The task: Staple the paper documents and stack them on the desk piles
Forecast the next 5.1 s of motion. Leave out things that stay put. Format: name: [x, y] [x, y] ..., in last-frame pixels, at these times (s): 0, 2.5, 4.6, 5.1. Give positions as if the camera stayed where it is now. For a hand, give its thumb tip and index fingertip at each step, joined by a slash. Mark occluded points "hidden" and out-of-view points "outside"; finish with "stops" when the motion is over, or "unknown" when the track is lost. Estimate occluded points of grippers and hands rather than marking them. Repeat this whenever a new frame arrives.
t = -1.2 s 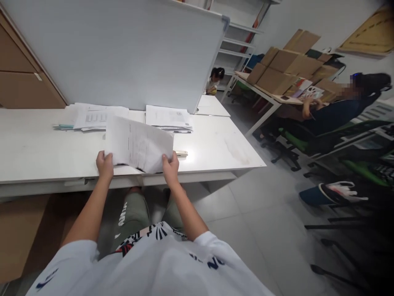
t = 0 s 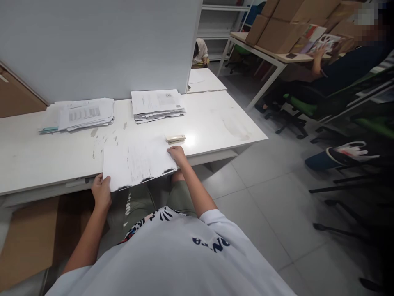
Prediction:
white document with faint text: [138, 161] hidden [155, 99] [155, 99]
right hand: [168, 151]/[168, 152] [171, 129]/[172, 125] [181, 131]/[180, 134] [179, 129]/[180, 131]

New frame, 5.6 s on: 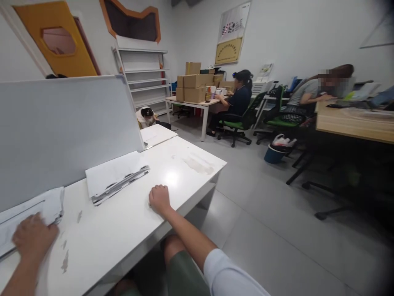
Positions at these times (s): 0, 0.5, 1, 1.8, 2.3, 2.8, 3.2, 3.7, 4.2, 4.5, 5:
small cream stapler: hidden [152, 204] [153, 201] [157, 210] [159, 212] [159, 215] stops
white document with printed table: [10, 239] [7, 243] [10, 242] [118, 239] [121, 256] [126, 262] [123, 257] [130, 256] [133, 246] [137, 245] [136, 245]
right hand: [151, 194]/[153, 193] [152, 192]/[153, 196] [154, 193]/[155, 196] [157, 197]/[158, 205] [161, 200]/[162, 208] [162, 202]/[162, 209] stops

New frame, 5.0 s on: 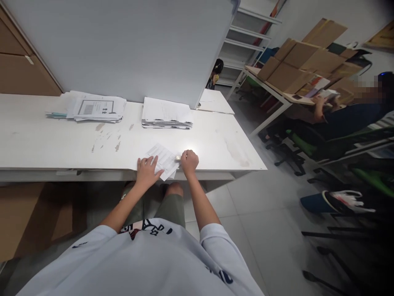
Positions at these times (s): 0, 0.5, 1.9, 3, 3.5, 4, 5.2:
white document with printed table: [161, 161] [156, 163] [159, 162] [153, 158] [154, 157] [153, 157] [135, 158]
left hand: [162, 170]/[158, 157] [158, 160]/[154, 158] [165, 176]/[172, 169] [161, 171]/[172, 164] [162, 171]/[173, 165] [163, 171]/[172, 164] [142, 154]/[142, 152]
right hand: [187, 152]/[184, 157] [186, 152]/[183, 157] [188, 151]/[185, 156] [176, 151]/[177, 156] [177, 150]/[178, 155] [177, 150]/[178, 156] [184, 149]/[183, 147]

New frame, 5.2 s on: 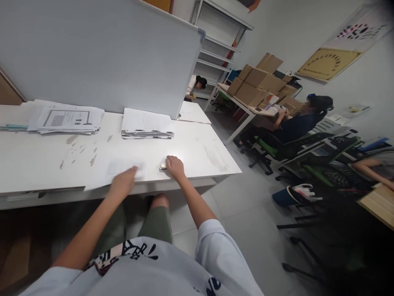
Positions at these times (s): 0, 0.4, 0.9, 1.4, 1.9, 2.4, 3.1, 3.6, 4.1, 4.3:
white document with printed table: [114, 174] [134, 113] [143, 124] stops
certificate document with dark border: [67, 118] [67, 118] [67, 118] [67, 118] [89, 133] [93, 136] [133, 172] [138, 175] [128, 178] [127, 178]
left hand: [122, 169]/[123, 166] [146, 125]/[147, 119] [131, 131]/[130, 117] [81, 139]/[88, 136] [93, 144]/[91, 133] [94, 146]/[92, 144] [134, 184]/[134, 173] [121, 193]/[122, 182] [99, 187]/[96, 184] [101, 188]/[95, 187]
right hand: [167, 161]/[166, 159] [169, 160]/[167, 160] [167, 159]/[164, 160] [166, 159]/[164, 162] [170, 162]/[168, 163] [171, 161]/[169, 162] [173, 182]/[166, 182] [152, 179]/[152, 178] [154, 180]/[152, 185] [152, 183]/[153, 187]

